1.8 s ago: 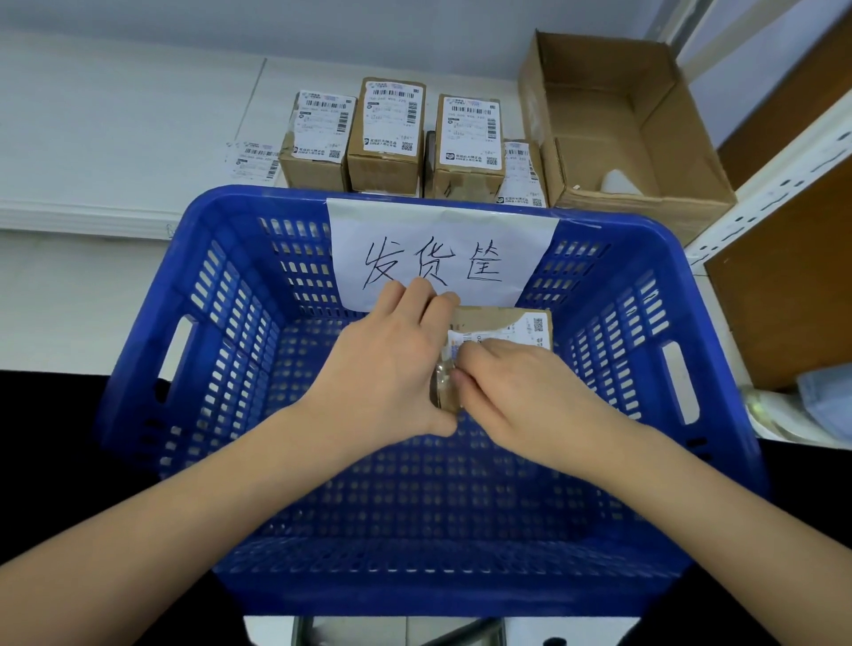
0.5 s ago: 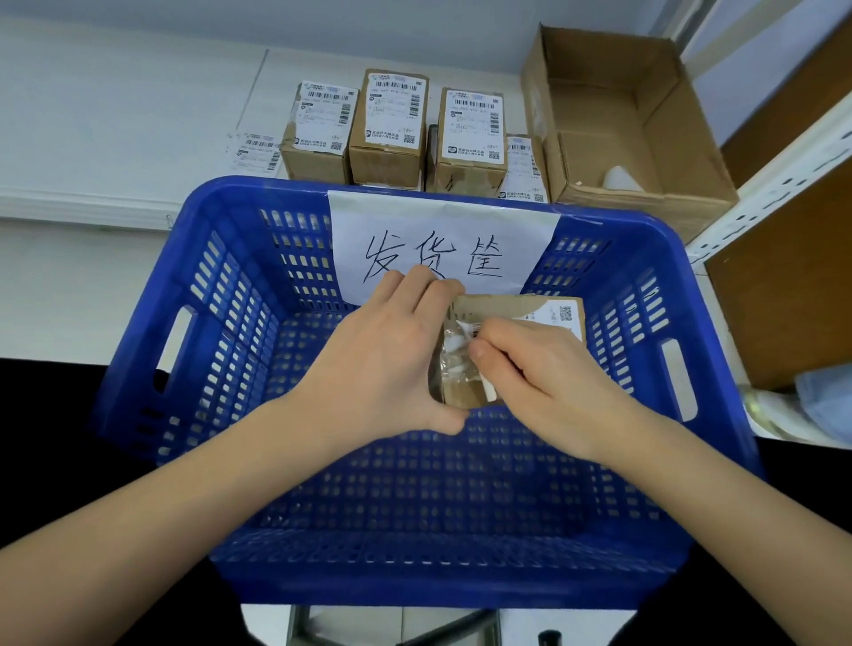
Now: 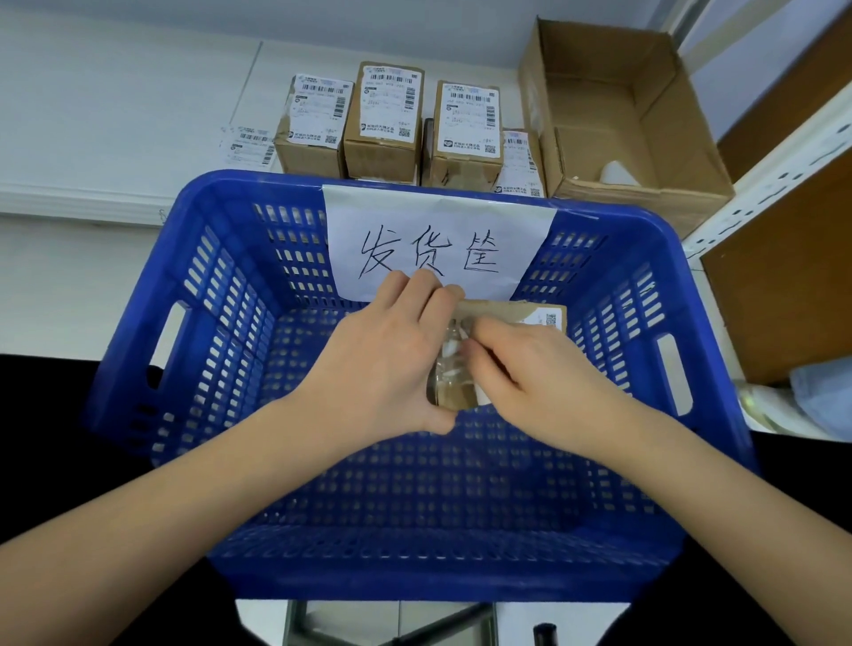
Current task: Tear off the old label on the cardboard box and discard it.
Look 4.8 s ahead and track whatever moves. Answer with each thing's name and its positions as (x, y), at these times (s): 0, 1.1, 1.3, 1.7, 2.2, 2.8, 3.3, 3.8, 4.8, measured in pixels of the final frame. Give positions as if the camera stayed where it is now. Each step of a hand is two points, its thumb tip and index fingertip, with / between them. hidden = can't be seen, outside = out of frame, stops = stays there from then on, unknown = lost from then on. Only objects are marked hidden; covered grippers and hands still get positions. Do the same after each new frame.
small brown cardboard box: (473, 349) (474, 327) (481, 332) (479, 328) (469, 334) (468, 343) (468, 336) (466, 336) (472, 355)
white shipping label: (513, 341) (518, 316) (524, 322) (529, 324) (517, 333) (520, 352) (514, 342) (514, 338) (518, 364)
left hand: (440, 433)/(442, 310) (451, 395)/(437, 273) (455, 400)/(442, 271) (450, 401)/(438, 265) (444, 409)/(429, 276) (448, 417)/(440, 279) (448, 406)/(433, 276) (449, 407)/(431, 274) (437, 430)/(438, 304)
right hand: (458, 340)/(484, 370) (471, 321)/(517, 365) (497, 324)/(539, 366) (527, 314)/(560, 359) (511, 324)/(490, 306) (516, 326)/(471, 335) (509, 319)/(499, 327) (524, 367)/(498, 349) (480, 355)/(497, 338)

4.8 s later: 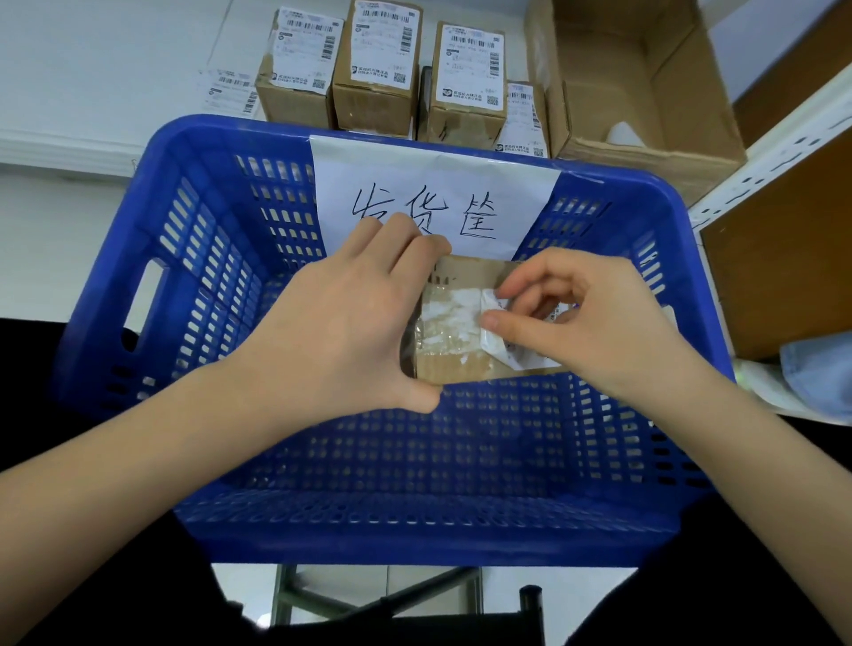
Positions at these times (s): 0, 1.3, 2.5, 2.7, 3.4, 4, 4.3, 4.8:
small brown cardboard box: (469, 320) (463, 312) (458, 310) (443, 312) (443, 300) (436, 304) (443, 313) (444, 316)
white shipping label: (516, 329) (507, 304) (510, 300) (499, 307) (499, 285) (496, 294) (499, 310) (502, 312)
left hand: (430, 397)/(433, 264) (431, 391)/(419, 277) (426, 389)/(400, 283) (412, 389)/(385, 282) (424, 374)/(389, 268) (409, 381)/(384, 269) (404, 394)/(381, 283) (413, 397)/(385, 286)
right hand: (477, 319)/(495, 302) (471, 307)/(485, 314) (518, 282)/(528, 291) (502, 290)/(498, 313) (498, 295)/(500, 315) (503, 305)/(486, 334) (506, 291)/(485, 292) (503, 309)/(506, 301)

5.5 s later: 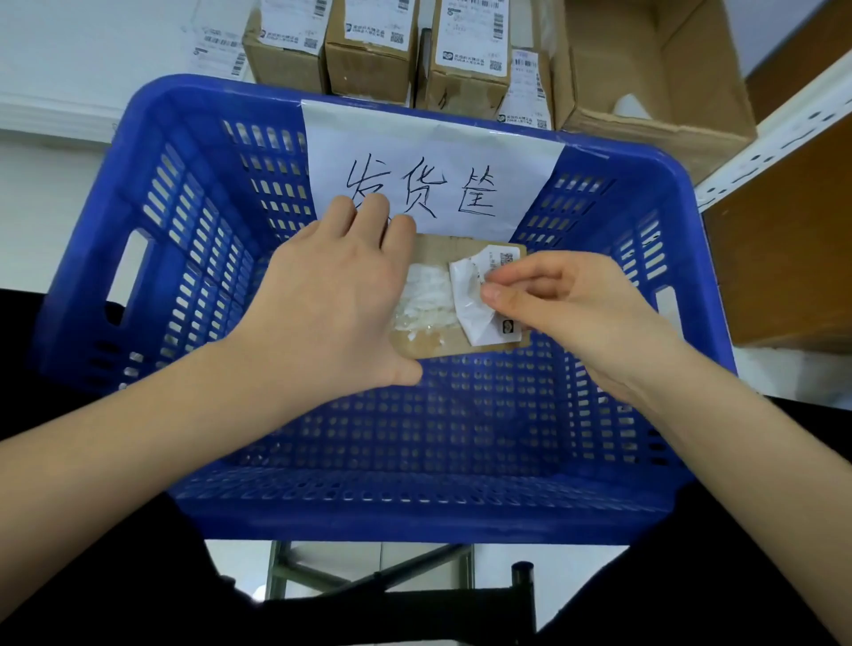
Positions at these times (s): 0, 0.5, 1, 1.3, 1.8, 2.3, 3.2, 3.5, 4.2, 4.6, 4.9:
small brown cardboard box: (426, 297) (430, 308) (437, 323) (449, 302) (438, 285) (416, 287) (413, 282) (415, 290) stops
white shipping label: (485, 294) (487, 304) (469, 329) (501, 300) (516, 275) (492, 279) (488, 274) (489, 283) stops
left hand: (402, 378)/(371, 267) (406, 386)/(376, 282) (423, 381)/(383, 288) (448, 352)/(417, 249) (428, 344)/(399, 225) (406, 352)/(375, 239) (407, 346)/(377, 229) (407, 350)/(379, 235) (395, 352)/(382, 234) (405, 361)/(375, 249) (409, 367)/(376, 252)
right hand: (476, 291)/(479, 284) (459, 302)/(482, 311) (441, 316)/(454, 322) (485, 282)/(505, 291) (539, 255)/(547, 269) (519, 261)/(523, 294) (499, 264)/(497, 267) (485, 277)/(492, 295) (490, 270)/(509, 298) (487, 267)/(501, 313) (495, 269)/(518, 315)

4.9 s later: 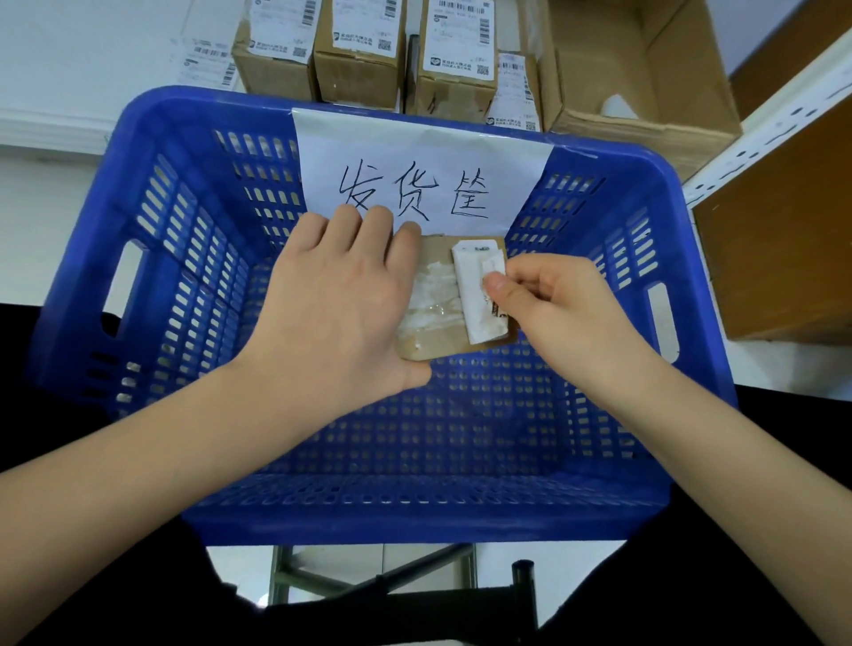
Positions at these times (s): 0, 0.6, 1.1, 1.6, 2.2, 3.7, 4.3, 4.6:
small brown cardboard box: (406, 298) (421, 287) (418, 285) (411, 286) (398, 293) (396, 289) stops
white shipping label: (481, 290) (500, 274) (512, 271) (516, 268) (512, 274) (493, 272) stops
left hand: (404, 369)/(367, 257) (413, 355)/(375, 237) (412, 351)/(375, 230) (405, 352)/(370, 231) (397, 360)/(357, 233) (397, 356)/(353, 244) (399, 358)/(353, 248) (396, 352)/(351, 244)
right hand: (485, 271)/(510, 316) (508, 250)/(511, 265) (523, 243)/(526, 258) (533, 241)/(535, 252) (530, 244)/(533, 255) (492, 269)/(513, 275) (500, 257)/(518, 271) (496, 257)/(506, 272)

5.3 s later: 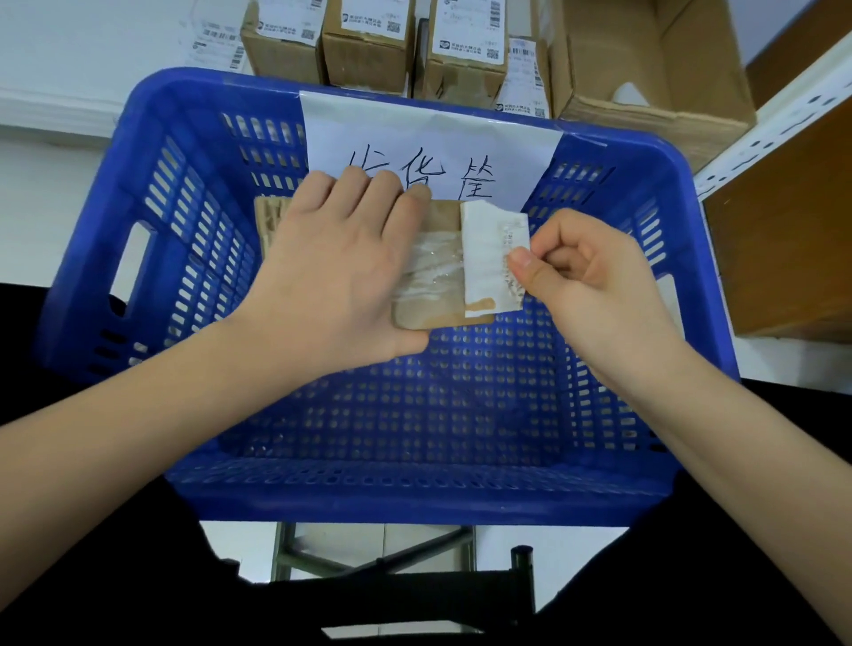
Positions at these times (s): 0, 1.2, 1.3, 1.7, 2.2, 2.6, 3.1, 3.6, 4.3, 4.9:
small brown cardboard box: (379, 264) (368, 246) (369, 248) (314, 251) (382, 273) (381, 266) (379, 275) (386, 276) stops
white shipping label: (494, 257) (510, 238) (511, 239) (525, 260) (470, 259) (467, 253) (457, 263) (468, 268) (483, 263) (493, 252)
left hand: (408, 324)/(385, 202) (404, 313)/(383, 178) (408, 313)/(389, 182) (367, 312)/(329, 195) (422, 333)/(393, 215) (420, 316)/(419, 201) (408, 329)/(412, 225) (415, 323)/(423, 221) (427, 315)/(443, 203) (423, 320)/(424, 161)
right hand: (508, 253)/(530, 277) (534, 225)/(555, 249) (532, 227)/(546, 250) (547, 257)/(560, 277) (495, 247)/(501, 257) (493, 241)/(499, 263) (486, 264)/(488, 286) (464, 265)/(488, 265) (488, 257)/(489, 252) (497, 244)/(503, 246)

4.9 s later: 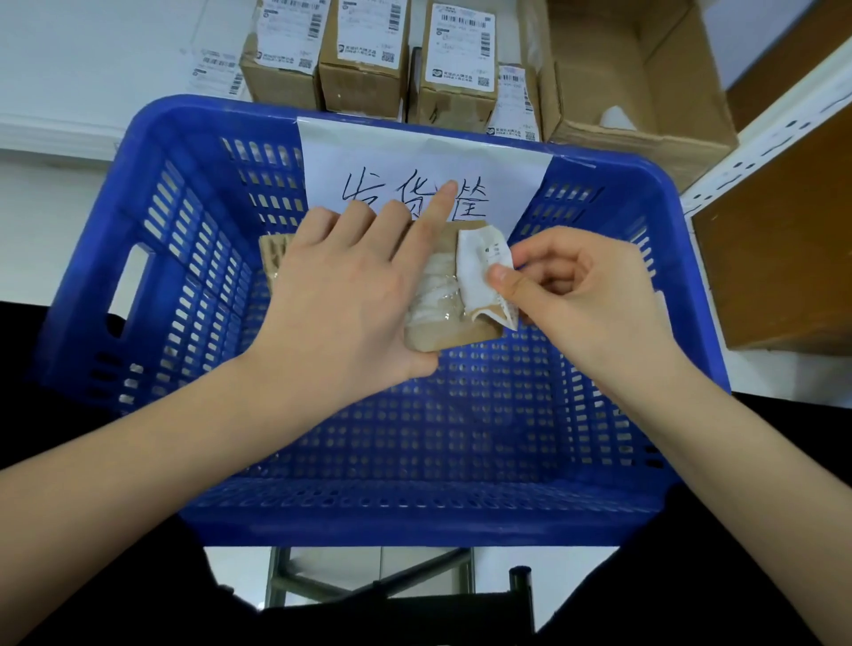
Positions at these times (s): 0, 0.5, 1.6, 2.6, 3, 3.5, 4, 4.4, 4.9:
small brown cardboard box: (382, 292) (387, 308) (364, 291) (377, 291) (368, 280) (376, 292) (372, 289) (354, 283) (364, 261)
white shipping label: (486, 274) (484, 291) (456, 283) (471, 290) (480, 271) (487, 281) (473, 273) (435, 261) (442, 268)
left hand: (419, 340)/(418, 187) (413, 348)/(425, 208) (390, 349)/(399, 192) (404, 335)/(414, 188) (407, 331)/(397, 179) (408, 352)/(407, 212) (405, 354)/(397, 224) (393, 348)/(378, 219) (400, 328)/(386, 193)
right hand: (489, 267)/(496, 268) (489, 266)/(498, 291) (493, 309)/(476, 288) (445, 295)/(473, 302) (465, 276)/(464, 274) (472, 280)/(445, 237) (469, 264)/(476, 273) (463, 268)/(458, 256) (447, 293)/(453, 247)

